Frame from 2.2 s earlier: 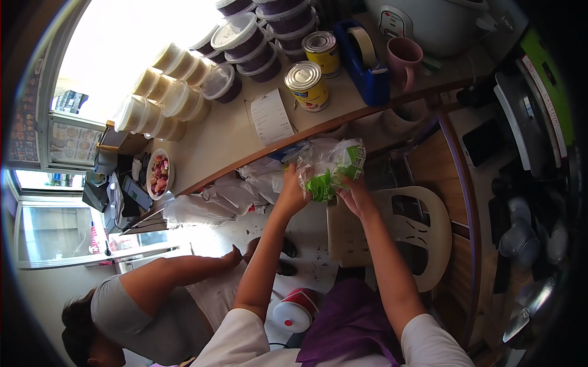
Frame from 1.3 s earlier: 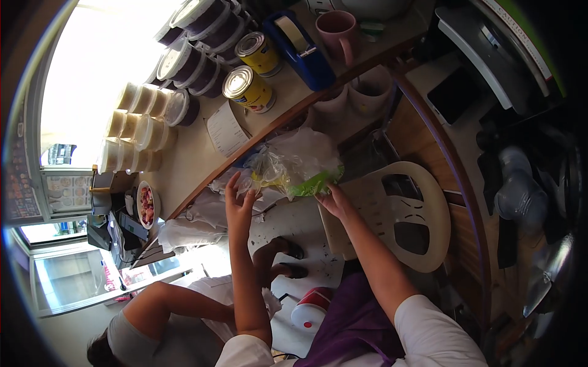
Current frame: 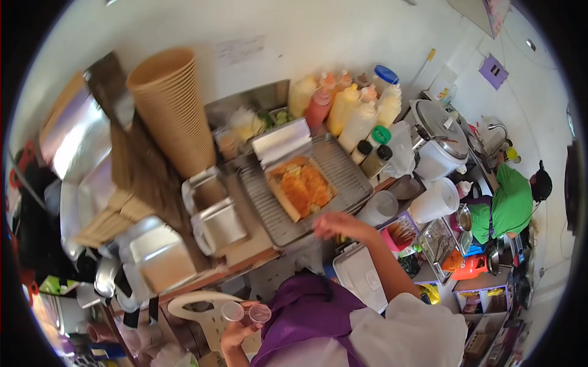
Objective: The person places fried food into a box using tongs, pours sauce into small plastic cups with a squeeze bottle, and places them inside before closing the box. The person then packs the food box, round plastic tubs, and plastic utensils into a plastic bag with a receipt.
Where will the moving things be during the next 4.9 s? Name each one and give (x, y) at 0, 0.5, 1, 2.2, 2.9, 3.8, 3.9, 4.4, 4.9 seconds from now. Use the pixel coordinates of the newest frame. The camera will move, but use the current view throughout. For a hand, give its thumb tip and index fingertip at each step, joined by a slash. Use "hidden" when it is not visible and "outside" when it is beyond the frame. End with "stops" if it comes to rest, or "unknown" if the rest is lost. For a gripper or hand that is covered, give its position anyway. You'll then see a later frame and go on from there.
small plastic sauce cup with hinged lid: (259, 314) (306, 234) (288, 227) (296, 156) hidden (276, 179) (270, 179) (279, 175) (268, 172)
yellow sauce squeeze bottle: (343, 109) (343, 109) (343, 109) (367, 62) (357, 169) (330, 165) (327, 156) (329, 163) (326, 158)
left hand: (263, 326)/(255, 303) (318, 246)/(296, 219) (298, 239)/(279, 213) (284, 160)/(302, 148) (297, 160)/(323, 153) (265, 183)/(286, 167) (260, 183)/(280, 166) (270, 175)/(294, 161) (258, 179)/(276, 159)
right hand: (323, 223)/(315, 225) (357, 94)/(377, 81) (370, 93)/(367, 92) (386, 59)/(382, 33) (413, 157)/(379, 104) (371, 155)/(348, 91) (363, 134)/(352, 86) (379, 148)/(341, 104) (349, 172)/(349, 132)

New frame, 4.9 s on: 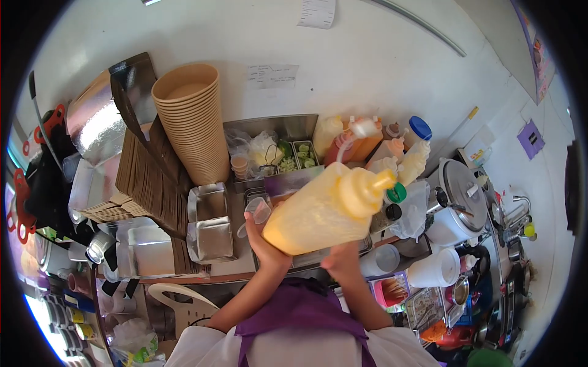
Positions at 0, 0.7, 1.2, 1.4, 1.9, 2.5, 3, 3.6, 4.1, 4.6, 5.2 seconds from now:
small plastic sauce cup with hinged lid: (258, 211) (294, 219) (303, 215) (301, 217) (303, 220) (308, 219) (308, 206) (269, 214) (267, 217) (285, 207) (287, 222)
yellow sauce squeeze bottle: (322, 211) (369, 186) (381, 189) (381, 191) (386, 195) (380, 201) (376, 183) (378, 123) (367, 139) (361, 155) (361, 155)
left hand: (246, 215)/(271, 200) (304, 241)/(291, 202) (308, 236)/(299, 199) (305, 238)/(298, 201) (309, 241)/(302, 202) (314, 240)/(308, 202) (316, 227)/(306, 190) (281, 232)/(265, 202) (278, 233)/(262, 204) (295, 221)/(280, 192) (297, 236)/(288, 211)
right hand: (318, 245)/(341, 198) (364, 195)/(396, 176) (384, 193)/(393, 186) (390, 193)/(392, 188) (394, 200)/(394, 193) (384, 209)/(397, 190) (360, 195)/(392, 177) (367, 125)/(395, 118) (360, 140)/(378, 140) (349, 173)/(365, 158) (290, 213)/(294, 196)

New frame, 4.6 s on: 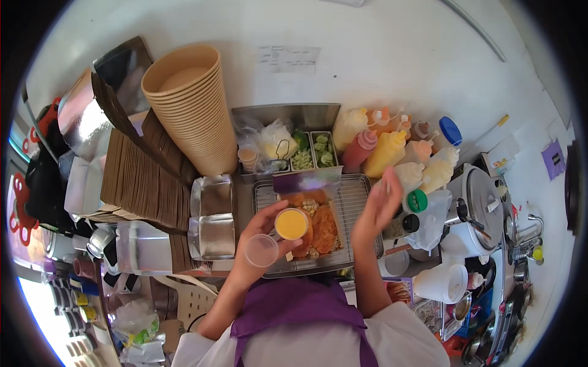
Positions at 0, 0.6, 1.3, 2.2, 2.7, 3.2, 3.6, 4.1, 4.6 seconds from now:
small plastic sauce cup with hinged lid: (291, 224) (293, 239) (291, 247) (309, 254) (306, 211) (283, 215) (284, 218) (285, 219) (280, 221)
brown cardboard food box: (314, 226) (314, 226) (314, 226) (314, 226) (314, 226) (302, 227) (302, 228) (302, 230) (297, 232)
left hand: (300, 242)/(286, 205) (302, 253)/(295, 223) (296, 258)/(291, 235) (306, 243)/(309, 241) (283, 233)/(273, 217) (278, 232)/(275, 224) (282, 234)/(275, 223) (279, 232)/(274, 218) (268, 232)/(265, 222)
right hand: (370, 190)/(391, 172) (296, 232)/(303, 213) (299, 234)/(300, 236) (317, 243)/(319, 245) (313, 213)/(310, 207) (288, 215)/(281, 212) (289, 220)/(282, 214) (296, 224)/(288, 222) (332, 204)/(326, 198)

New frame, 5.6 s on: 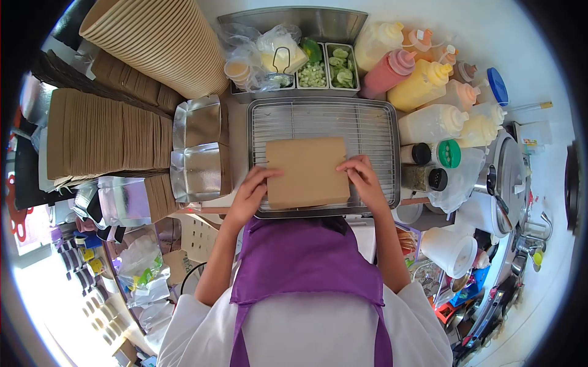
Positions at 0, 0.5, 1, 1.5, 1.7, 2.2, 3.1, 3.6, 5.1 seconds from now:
brown cardboard food box: (307, 172) (312, 180) (310, 195) (308, 195) (305, 200) (297, 205) (196, 317) outside (105, 345)
left hand: (269, 187)/(279, 176) (273, 207)/(274, 197) (281, 218)/(277, 199) (289, 210)/(303, 188) (290, 210)/(305, 188) (294, 207)/(302, 193) (243, 288)/(209, 261) (154, 339)/(146, 334) (130, 326)/(122, 322)
right hand: (345, 175)/(341, 168) (349, 202)/(346, 193) (339, 211)/(340, 191) (332, 206)/(334, 193) (339, 194)/(343, 175) (294, 174)/(281, 154) (282, 261)/(274, 241) (142, 316)/(134, 306) (127, 325)/(118, 321)

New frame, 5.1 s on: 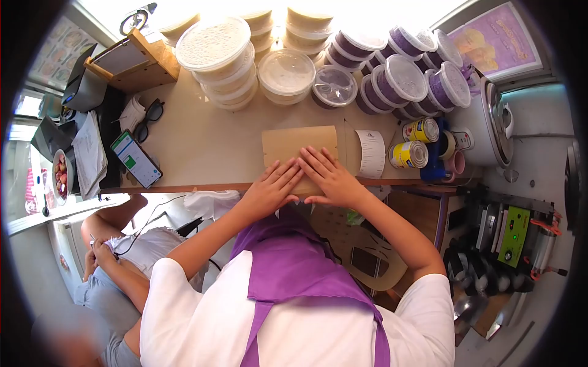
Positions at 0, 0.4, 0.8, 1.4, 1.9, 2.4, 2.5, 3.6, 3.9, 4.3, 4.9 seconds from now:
brown cardboard food box: (300, 157) (302, 156) (301, 155) (308, 140) (320, 143) (313, 140) (313, 142) (313, 141) (311, 139) (312, 141) (313, 145)
left hand: (296, 199)/(301, 170) (297, 197)/(303, 173) (295, 192)/(307, 176) (304, 176)/(317, 164) (305, 174)/(318, 164) (305, 172)/(316, 164) (305, 173)/(316, 165) (305, 172)/(317, 164) (303, 173)/(311, 150) (304, 174)/(313, 154) (304, 174)/(318, 159)
right hand: (306, 198)/(301, 157) (309, 196)/(305, 153) (311, 192)/(303, 159) (329, 169)/(321, 154) (362, 178)/(359, 166) (471, 171)/(469, 175) (458, 167)/(459, 173) (437, 185)/(436, 190) (362, 202)/(359, 206) (315, 170)/(313, 177) (312, 175)/(313, 176)

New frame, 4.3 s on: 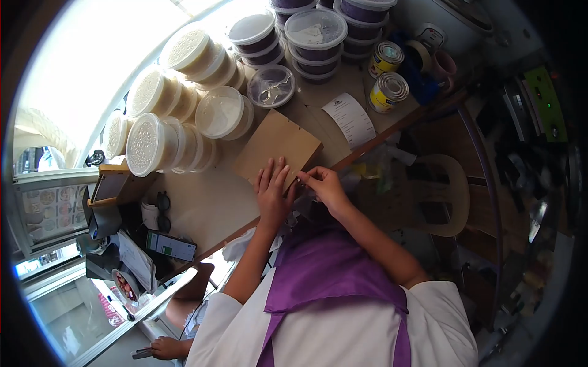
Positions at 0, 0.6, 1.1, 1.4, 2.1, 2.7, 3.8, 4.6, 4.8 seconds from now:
brown cardboard food box: (278, 151) (282, 154) (281, 154) (282, 153) (277, 157) (269, 161) (265, 163) stops
left hand: (294, 182)/(284, 163) (294, 182)/(295, 162) (301, 174)/(298, 162) (298, 185)/(292, 162) (283, 173)/(237, 168) (263, 181)/(236, 161) (302, 177)/(286, 157) (304, 164)/(292, 150) (302, 181)/(295, 164)
right hand: (299, 173)/(304, 179) (305, 177)/(308, 176) (307, 173)/(313, 171) (324, 142)/(329, 139) (314, 175)/(316, 159) (435, 74)/(435, 78) (301, 161)/(307, 161) (294, 139)/(293, 133) (236, 167)/(229, 164)

